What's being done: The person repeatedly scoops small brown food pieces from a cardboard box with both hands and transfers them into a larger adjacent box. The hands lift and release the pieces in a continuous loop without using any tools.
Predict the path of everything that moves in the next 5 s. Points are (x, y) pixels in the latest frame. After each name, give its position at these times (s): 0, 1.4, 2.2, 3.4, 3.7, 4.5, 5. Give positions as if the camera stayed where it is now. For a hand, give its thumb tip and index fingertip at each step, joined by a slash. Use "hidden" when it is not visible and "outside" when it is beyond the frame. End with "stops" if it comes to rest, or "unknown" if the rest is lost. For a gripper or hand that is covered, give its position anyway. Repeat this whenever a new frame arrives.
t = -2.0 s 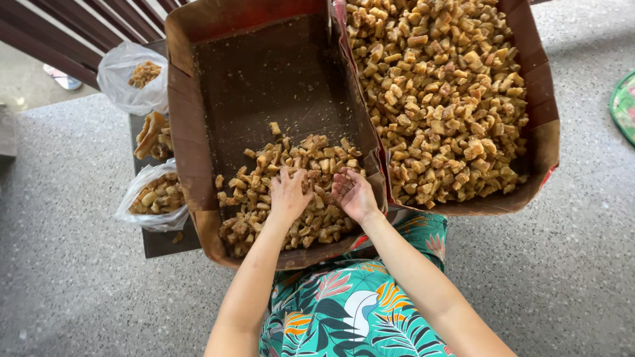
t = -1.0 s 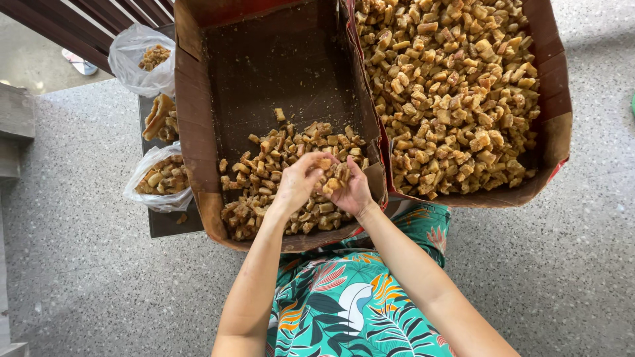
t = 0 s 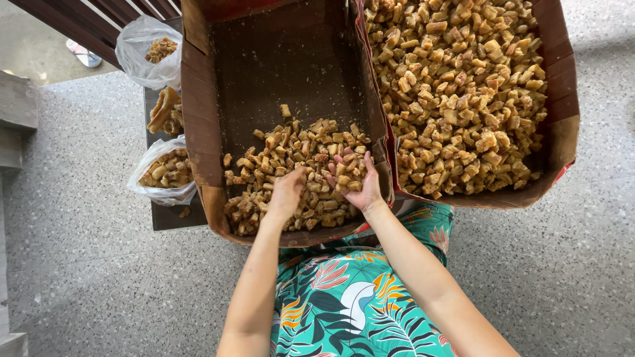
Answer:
handful of fried brown food pieces: (349, 173) (420, 128) hidden hidden hidden hidden hidden
handful of fried brown food pieces: hidden hidden hidden hidden hidden (335, 177) (364, 164)
left hand: (297, 187)/(303, 168) (304, 185)/(307, 170) (307, 174)/(317, 177) (288, 175)/(290, 163) (331, 205)/(321, 179) (319, 187)/(337, 158) (349, 204)/(344, 175)
right hand: (369, 151)/(347, 150) (436, 100)/(424, 104) (340, 163)/(336, 158) (345, 165)/(343, 161) (353, 161)/(351, 157) (355, 153)/(327, 156) (386, 144)/(364, 141)

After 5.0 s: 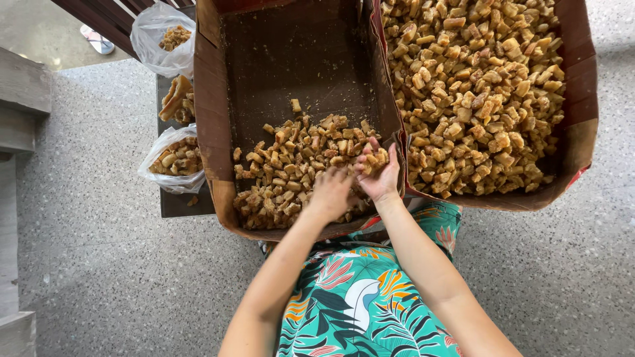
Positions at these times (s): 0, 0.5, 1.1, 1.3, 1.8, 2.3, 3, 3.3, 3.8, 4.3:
handful of fried brown food pieces: (373, 162) (372, 162) (355, 172) (353, 168) (358, 167) (501, 101) hidden hidden hidden hidden
left hand: (356, 202)/(352, 172) (325, 182)/(321, 176) (346, 170)/(359, 161) (317, 164)/(327, 152) (331, 196)/(319, 158) (329, 186)/(316, 156) (311, 178)/(307, 158) (314, 169)/(312, 151) (329, 159)/(332, 148) (303, 202)/(308, 177)
right hand: (395, 142)/(374, 139) (392, 147)/(373, 143) (370, 147)/(341, 143) (365, 149)/(348, 145) (368, 148)/(355, 141) (534, 65)/(542, 61) (373, 151)/(367, 151) (363, 153)/(349, 154) (360, 153)/(332, 154) (365, 150)/(345, 149)

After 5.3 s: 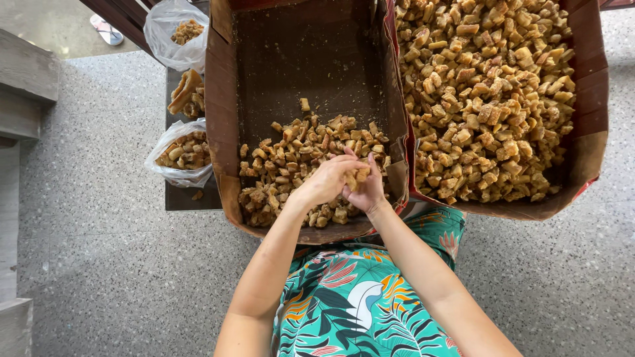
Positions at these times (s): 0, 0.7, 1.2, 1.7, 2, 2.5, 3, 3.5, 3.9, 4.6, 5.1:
handful of fried brown food pieces: (356, 177) (357, 171) (361, 170) (361, 171) (362, 170) (357, 170) (401, 139) (486, 100) hidden hidden hidden
left hand: (343, 178)/(368, 165) (261, 206)/(253, 175) (294, 184)/(291, 160) (306, 177)/(304, 164) (305, 164)/(315, 166) (328, 156)/(332, 144) (296, 172)/(293, 160) (310, 174)/(312, 160) (306, 175)/(310, 153) (211, 165)/(209, 161) (193, 156)/(189, 140)
right hand: (373, 151)/(345, 146) (376, 150)/(356, 151) (380, 151)/(358, 145) (380, 153)/(359, 148) (378, 150)/(356, 145) (373, 151)/(351, 149) (414, 120)/(400, 123) (469, 95)/(488, 78) (343, 163)/(343, 149) (344, 177)/(339, 164) (347, 178)/(341, 166)

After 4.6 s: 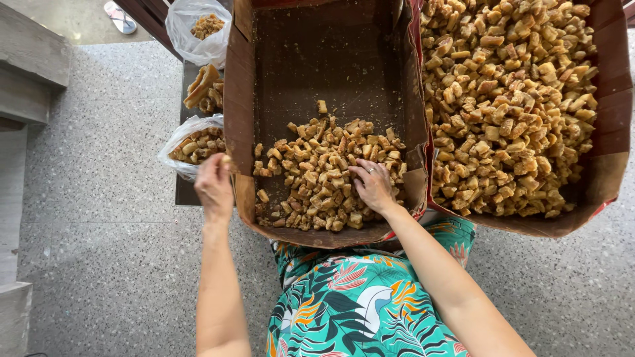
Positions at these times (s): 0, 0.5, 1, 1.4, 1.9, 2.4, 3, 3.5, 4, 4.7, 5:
left hand: (226, 161)/(224, 157) (207, 150)/(204, 134) (351, 195)/(341, 157) (322, 185)/(323, 168) (342, 184)/(368, 156) (322, 167)/(335, 142) (346, 173)/(350, 149) (341, 183)/(340, 165) (348, 183)/(348, 176) (334, 167)/(340, 166) (333, 165)/(335, 163)
right hand: (355, 181)/(351, 167) (359, 181)/(354, 169) (355, 183)/(358, 175) (355, 174)/(357, 169) (379, 150)/(346, 148) (375, 151)/(350, 151) (372, 153)/(344, 152) (367, 155)/(345, 152) (367, 155)/(347, 152) (358, 158)/(344, 169) (343, 170)/(337, 171)

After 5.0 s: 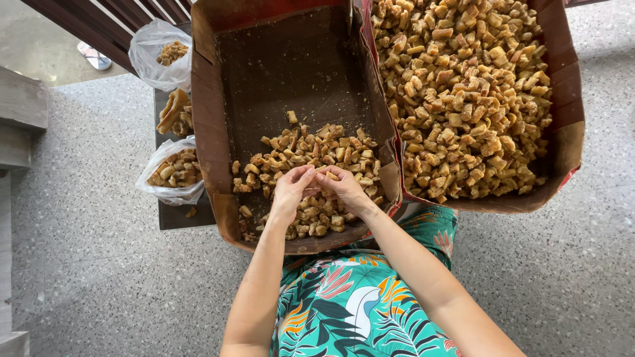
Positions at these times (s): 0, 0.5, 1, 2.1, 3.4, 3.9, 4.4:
handful of fried brown food pieces: (331, 182) (333, 183) (342, 175) (335, 178) (341, 173) (350, 175) (348, 176)
left hand: (310, 172)/(312, 169) (302, 172)/(306, 168) (300, 165)/(300, 151) (320, 151)/(328, 159) (343, 201)/(341, 196) (297, 187)/(292, 173) (295, 207)/(290, 192)
right hand: (319, 175)/(315, 177) (335, 162)/(324, 166) (351, 158)/(339, 154) (355, 156)/(325, 158) (367, 153)/(337, 149) (360, 159)/(351, 149) (360, 166)/(344, 149)

